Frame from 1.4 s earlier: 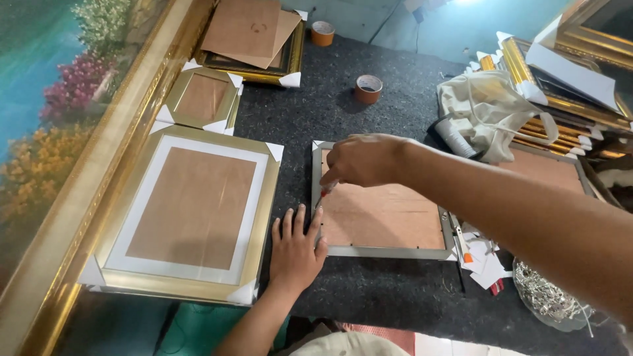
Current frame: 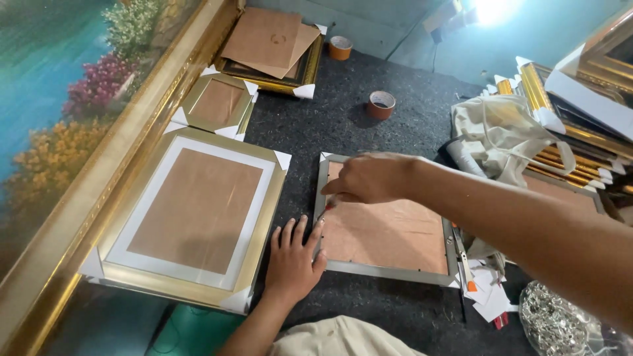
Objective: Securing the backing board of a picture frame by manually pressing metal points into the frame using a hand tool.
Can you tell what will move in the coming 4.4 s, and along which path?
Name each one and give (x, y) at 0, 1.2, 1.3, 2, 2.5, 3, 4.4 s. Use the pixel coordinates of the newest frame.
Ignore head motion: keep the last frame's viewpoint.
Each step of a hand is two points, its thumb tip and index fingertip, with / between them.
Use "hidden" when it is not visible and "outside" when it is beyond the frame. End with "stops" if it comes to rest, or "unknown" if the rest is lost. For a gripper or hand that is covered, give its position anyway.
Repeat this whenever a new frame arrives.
right hand: (332, 203)/(326, 195) (347, 194)/(344, 197) (328, 194)/(338, 196) (328, 197)/(325, 198) (336, 193)/(332, 198) (344, 190)/(341, 184) (358, 192)/(346, 183)

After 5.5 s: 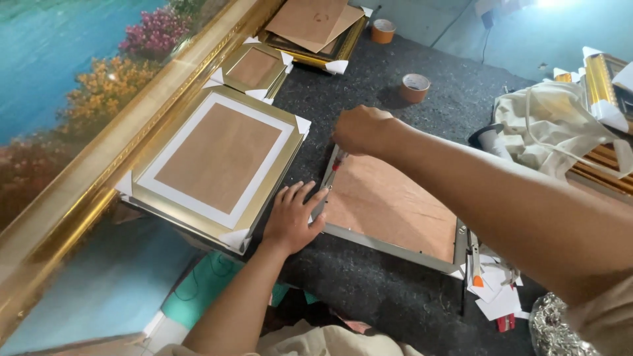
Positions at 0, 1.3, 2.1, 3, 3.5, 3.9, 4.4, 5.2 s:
right hand: (337, 141)/(351, 144) (364, 149)/(359, 152) (329, 131)/(349, 149) (360, 145)/(355, 155) (359, 151)/(346, 161) (358, 150)/(339, 153) (339, 138)/(362, 159) (343, 152)/(348, 141)

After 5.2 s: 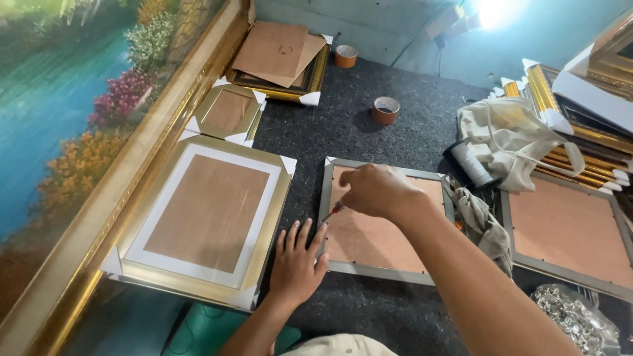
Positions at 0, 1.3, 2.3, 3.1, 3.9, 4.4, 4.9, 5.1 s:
right hand: (344, 200)/(344, 185) (322, 176)/(342, 195) (359, 188)/(336, 201) (337, 194)/(344, 198) (338, 177)/(341, 187) (334, 207)/(340, 209) (352, 199)/(342, 203) (344, 180)/(352, 188)

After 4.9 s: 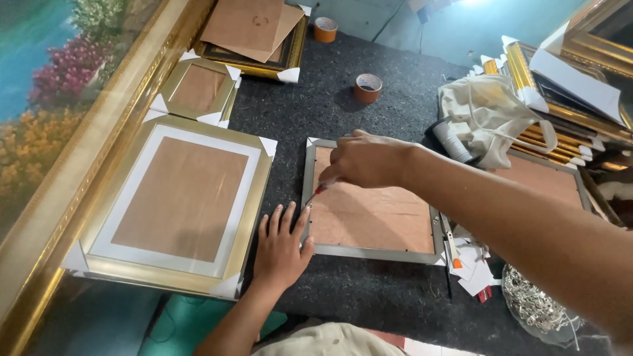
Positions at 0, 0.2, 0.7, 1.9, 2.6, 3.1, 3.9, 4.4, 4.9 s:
right hand: (338, 178)/(327, 183) (329, 159)/(337, 167) (316, 187)/(323, 189) (327, 177)/(325, 181) (311, 187)/(313, 189) (326, 181)/(325, 185) (313, 172)/(324, 173) (321, 189)/(320, 190) (344, 174)/(329, 174)

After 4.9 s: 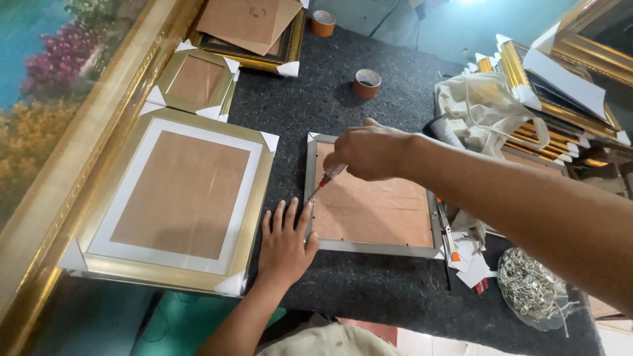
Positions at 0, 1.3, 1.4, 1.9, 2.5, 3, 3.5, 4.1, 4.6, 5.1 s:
right hand: (350, 169)/(333, 168) (338, 165)/(324, 179) (324, 179)/(322, 181) (352, 161)/(327, 166) (346, 163)/(327, 177) (348, 156)/(326, 156) (324, 144)/(358, 158) (317, 141)/(344, 153) (343, 151)/(348, 153) (323, 168)/(322, 176)

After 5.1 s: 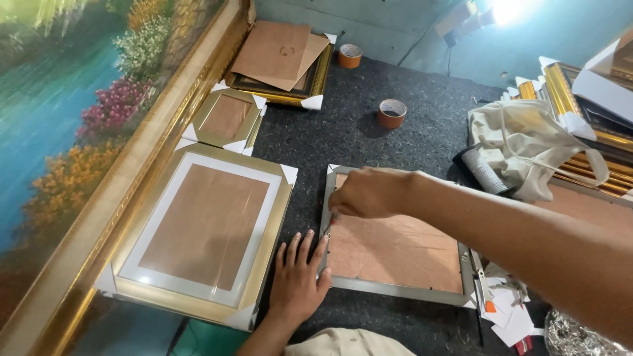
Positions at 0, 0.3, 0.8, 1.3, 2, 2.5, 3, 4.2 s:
right hand: (334, 210)/(335, 217) (336, 194)/(369, 198) (340, 184)/(364, 196) (336, 207)/(341, 217) (332, 191)/(344, 202) (339, 217)/(329, 223) (351, 196)/(328, 209) (333, 197)/(362, 204)

